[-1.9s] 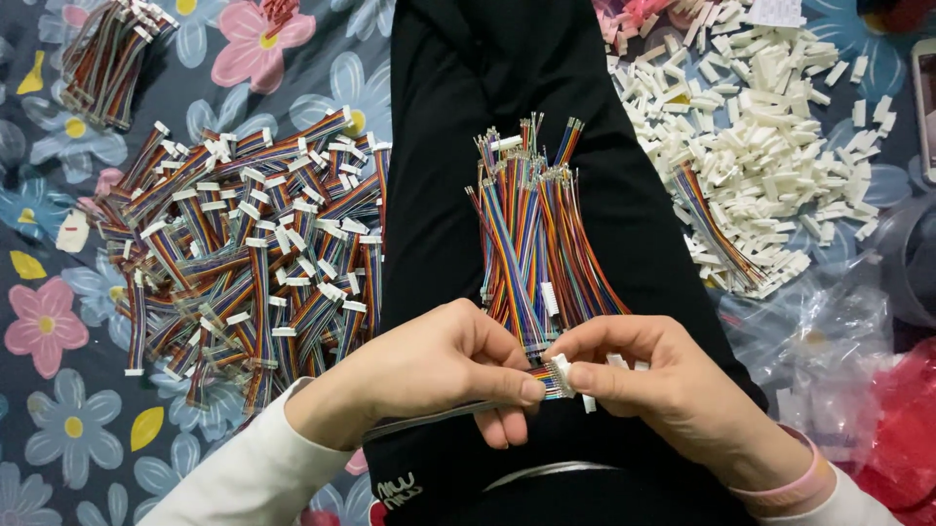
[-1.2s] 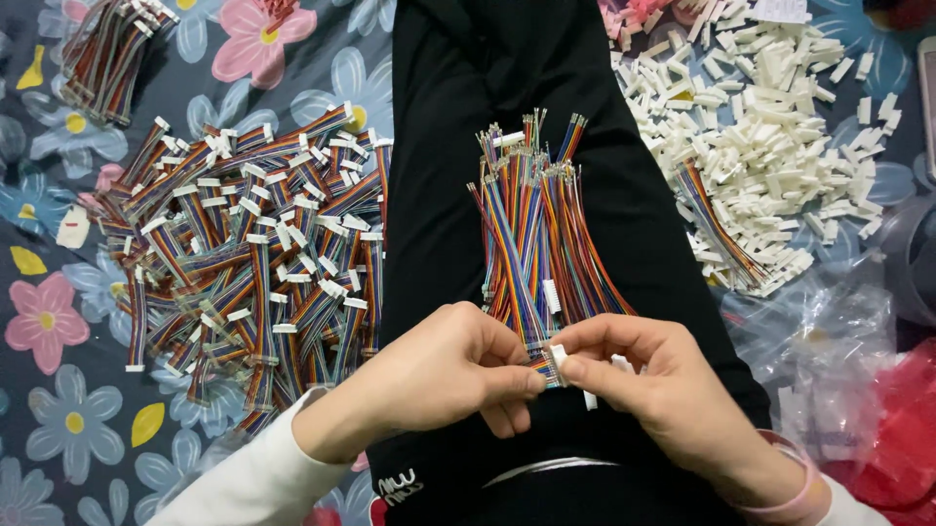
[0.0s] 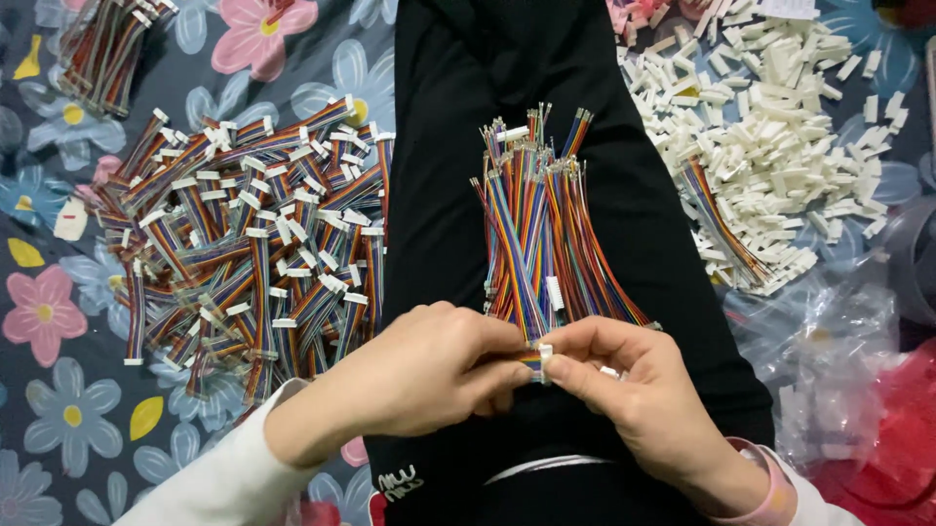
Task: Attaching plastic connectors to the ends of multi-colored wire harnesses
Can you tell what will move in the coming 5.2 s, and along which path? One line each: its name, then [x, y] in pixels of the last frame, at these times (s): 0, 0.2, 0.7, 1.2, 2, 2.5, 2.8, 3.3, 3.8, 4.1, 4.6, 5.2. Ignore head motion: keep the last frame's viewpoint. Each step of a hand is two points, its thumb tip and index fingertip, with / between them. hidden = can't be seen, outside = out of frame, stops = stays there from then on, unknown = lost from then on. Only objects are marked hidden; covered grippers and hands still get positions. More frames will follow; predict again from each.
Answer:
rainbow wire harness: [465, 381] [467, 374] [470, 370] [464, 376] [338, 284] stops
white plastic connector: [546, 362] [549, 351] [549, 349] [543, 360] [379, 235] stops
rainbow wire harness: [510, 256] [510, 256] [510, 256] [510, 256] [510, 256] [509, 258] [512, 273] [530, 245] [507, 278] [508, 287] [524, 393] [533, 399]
left hand: [529, 375]/[504, 391] [528, 362]/[496, 375] [528, 365]/[499, 379] [527, 362]/[505, 399] [516, 289]/[503, 314] [515, 233]/[497, 260] [522, 237]/[502, 264] [573, 325]/[590, 311] [520, 266]/[549, 273] [516, 257]/[552, 274] [587, 359]/[580, 382] [592, 363]/[597, 389]
right hand: [547, 364]/[538, 354] [552, 356]/[546, 339] [553, 353]/[545, 341] [542, 363]/[536, 355] [576, 335]/[566, 341] [576, 338]/[565, 347] [544, 372]/[528, 335] [555, 345]/[558, 380] [552, 373]/[576, 407] [554, 381]/[536, 394] [576, 327]/[552, 319] [582, 330]/[559, 334]

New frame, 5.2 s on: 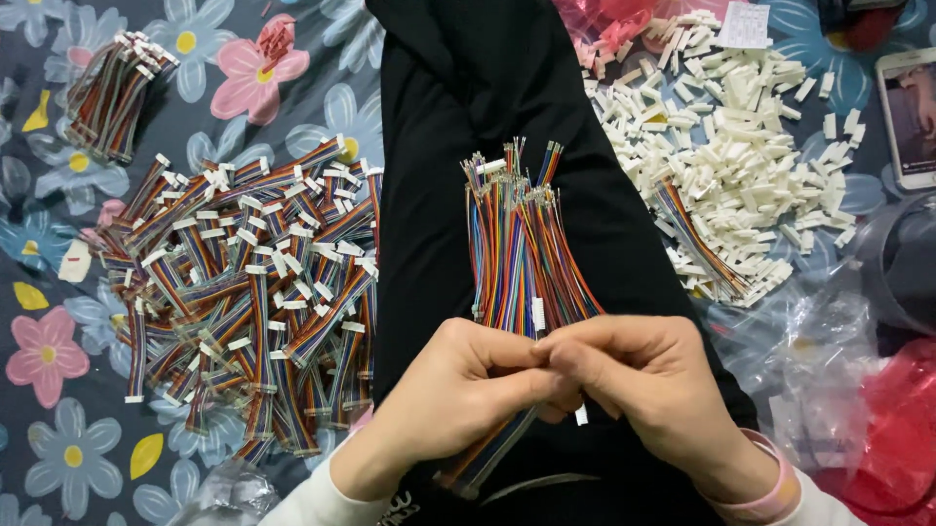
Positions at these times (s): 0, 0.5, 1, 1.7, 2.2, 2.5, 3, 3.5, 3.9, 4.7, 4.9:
rainbow wire harness: [512, 416] [507, 398] [511, 412] [510, 404] [506, 410] [507, 410] [507, 401] [480, 422] [484, 433] [480, 433] [468, 423]
white plastic connector: hidden hidden hidden hidden hidden hidden hidden [561, 344] [543, 387] [558, 384] [568, 390]
left hand: [569, 380]/[576, 405] [561, 354]/[576, 359] [569, 363]/[582, 382] [561, 355]/[577, 371] [560, 363]/[577, 368] [565, 371]/[584, 369] [562, 363]/[579, 359] [544, 404]/[562, 407] [547, 425]/[569, 429] [548, 427]/[554, 442] [544, 411]/[541, 429]
right hand: [560, 349]/[540, 353] [576, 309]/[602, 371] [577, 321]/[606, 375] [589, 322]/[616, 390] [581, 321]/[615, 403] [578, 328]/[601, 391] [574, 328]/[553, 355] [561, 356]/[533, 330] [547, 388]/[540, 378] [561, 395]/[542, 391] [570, 389]/[548, 381]

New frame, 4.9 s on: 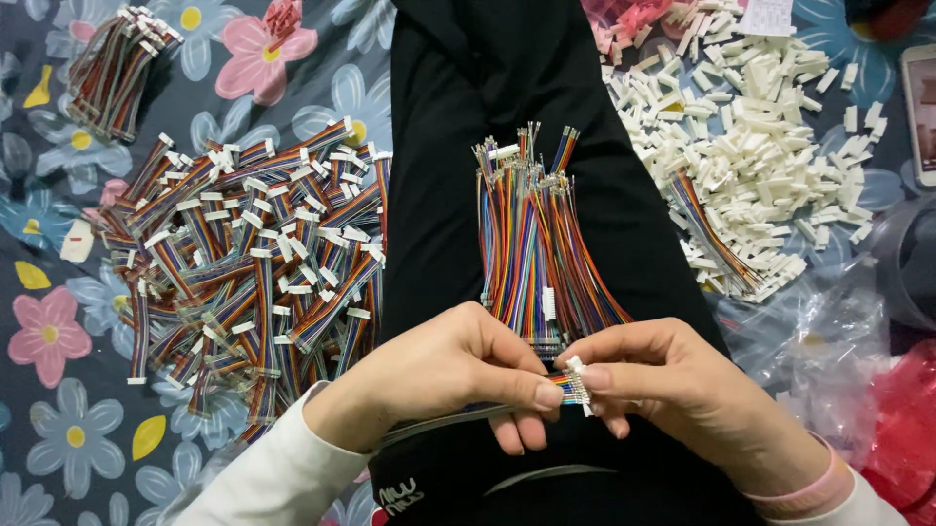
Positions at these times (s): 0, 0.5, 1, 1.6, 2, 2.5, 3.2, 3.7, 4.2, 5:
rainbow wire harness: [480, 411] [481, 406] [477, 406] [477, 405] [475, 407] [470, 414] [466, 414] [464, 417] [462, 413] [462, 402]
white plastic connector: [579, 380] [576, 378] [577, 382] [576, 380] [572, 384] [565, 392] [560, 383] [558, 384] [554, 383] [547, 370]
left hand: [557, 401]/[552, 419] [554, 398]/[537, 416] [552, 400]/[536, 414] [555, 400]/[545, 420] [554, 402]/[544, 422] [557, 412]/[544, 435] [550, 411]/[540, 428] [543, 415]/[534, 428] [551, 413]/[535, 429] [551, 394]/[530, 411]
right hand: [581, 379]/[558, 371] [580, 383]/[555, 373] [581, 386]/[558, 375] [583, 381]/[563, 372] [582, 386]/[562, 379] [580, 396]/[558, 388] [572, 388]/[557, 384] [567, 388]/[551, 384] [564, 385]/[551, 382] [557, 376]/[548, 375]

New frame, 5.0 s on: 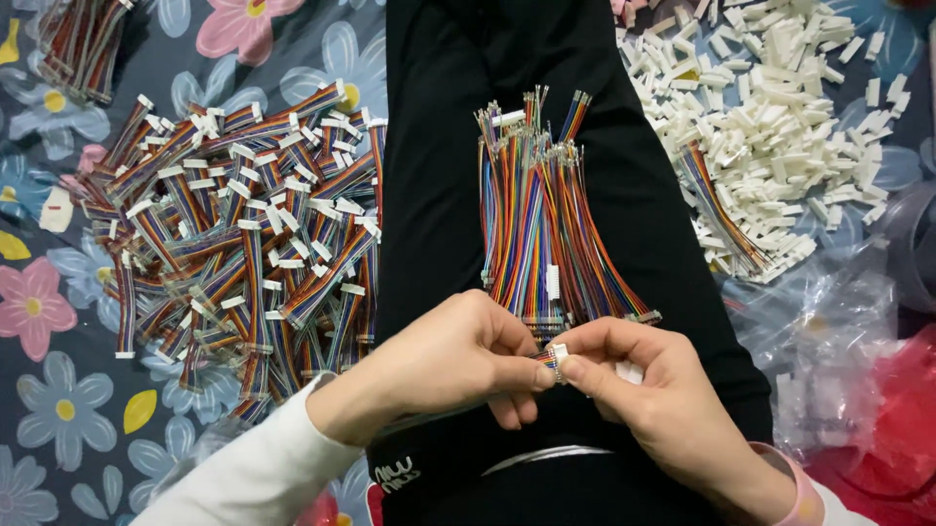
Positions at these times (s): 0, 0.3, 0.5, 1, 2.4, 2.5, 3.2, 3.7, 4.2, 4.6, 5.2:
rainbow wire harness: [468, 393] [476, 392] [474, 389] [476, 381] [358, 231] stops
white plastic connector: [560, 361] [568, 359] [562, 360] [566, 353] [372, 168] stops
rainbow wire harness: hidden hidden hidden [595, 247] [595, 247] [595, 246] [549, 245] [564, 239] [521, 275] [511, 291] [541, 388]
left hand: [556, 381]/[534, 398] [548, 382]/[530, 412] [543, 380]/[504, 410] [542, 380]/[510, 398] [451, 274]/[458, 253] [506, 296]/[510, 284] [584, 299]/[565, 327] [604, 319]/[623, 309] [502, 225]/[530, 217] [473, 206]/[507, 193] [609, 340]/[581, 374]
right hand: [562, 362]/[552, 361] [572, 364]/[562, 356] [563, 366]/[554, 355] [567, 358]/[560, 343] [645, 308]/[654, 302] [643, 313]/[645, 307] [618, 324]/[590, 372] [578, 343]/[591, 388] [563, 368]/[600, 402] [551, 387]/[539, 406] [596, 305]/[580, 305]

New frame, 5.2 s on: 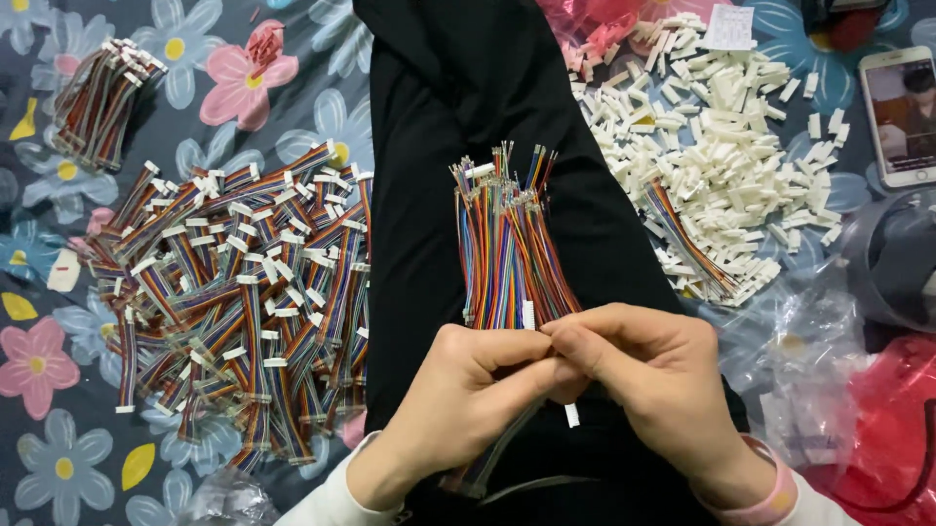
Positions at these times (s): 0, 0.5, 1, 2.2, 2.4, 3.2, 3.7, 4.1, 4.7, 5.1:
rainbow wire harness: [512, 416] [511, 418] [511, 416] [509, 401] [509, 400] [506, 405] [488, 399] [473, 418] [476, 429] [464, 422]
white plastic connector: hidden hidden hidden hidden hidden hidden [570, 343] [561, 359] [477, 321] [477, 321]
left hand: [574, 368]/[551, 401] [569, 368]/[582, 386] [568, 366]/[574, 389] [568, 356]/[579, 361] [563, 353]/[580, 348] [563, 364]/[572, 369] [545, 356]/[557, 367] [543, 390]/[556, 393] [543, 411]/[552, 422] [529, 412]/[536, 420]
right hand: [563, 335]/[549, 336] [575, 317]/[544, 341] [582, 312]/[541, 342] [597, 320]/[612, 397] [602, 315]/[627, 404] [578, 341]/[549, 334] [572, 356]/[543, 294] [567, 369]/[544, 337] [560, 372]/[534, 385] [633, 265]/[623, 243]

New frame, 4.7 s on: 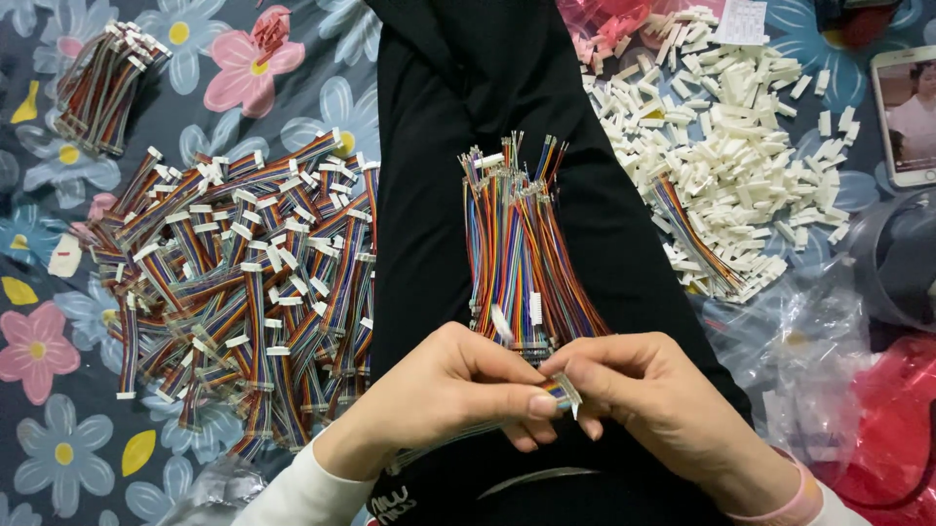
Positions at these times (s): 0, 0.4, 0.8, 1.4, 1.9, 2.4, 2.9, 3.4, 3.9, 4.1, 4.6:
rainbow wire harness: [483, 424] [471, 417] [470, 411] [490, 396] [492, 422] [487, 424] [479, 418] [477, 418] [472, 417] stops
handful of white plastic connectors: hidden hidden [716, 149] [703, 290] [623, 408] [623, 398] [637, 385] stops
white plastic connector: hidden hidden hidden hidden [563, 374] [553, 382] [577, 395] [578, 397] [571, 396] stops
left hand: [551, 407]/[560, 418] [537, 408]/[543, 417] [535, 403]/[538, 416] [563, 384]/[567, 395] [558, 415]/[572, 417] [556, 422]/[570, 420] [552, 419]/[551, 431] [546, 419]/[539, 431] [543, 421]/[533, 433] [546, 417]/[536, 429] [545, 413]/[529, 426]
right hand: [567, 368]/[540, 381] [642, 262]/[632, 241] [684, 159]/[696, 154] [688, 234]/[662, 248] [576, 365]/[541, 381] [560, 391]/[541, 386] [580, 389]/[558, 389] [579, 395]/[557, 393] [571, 397]/[554, 393] stops

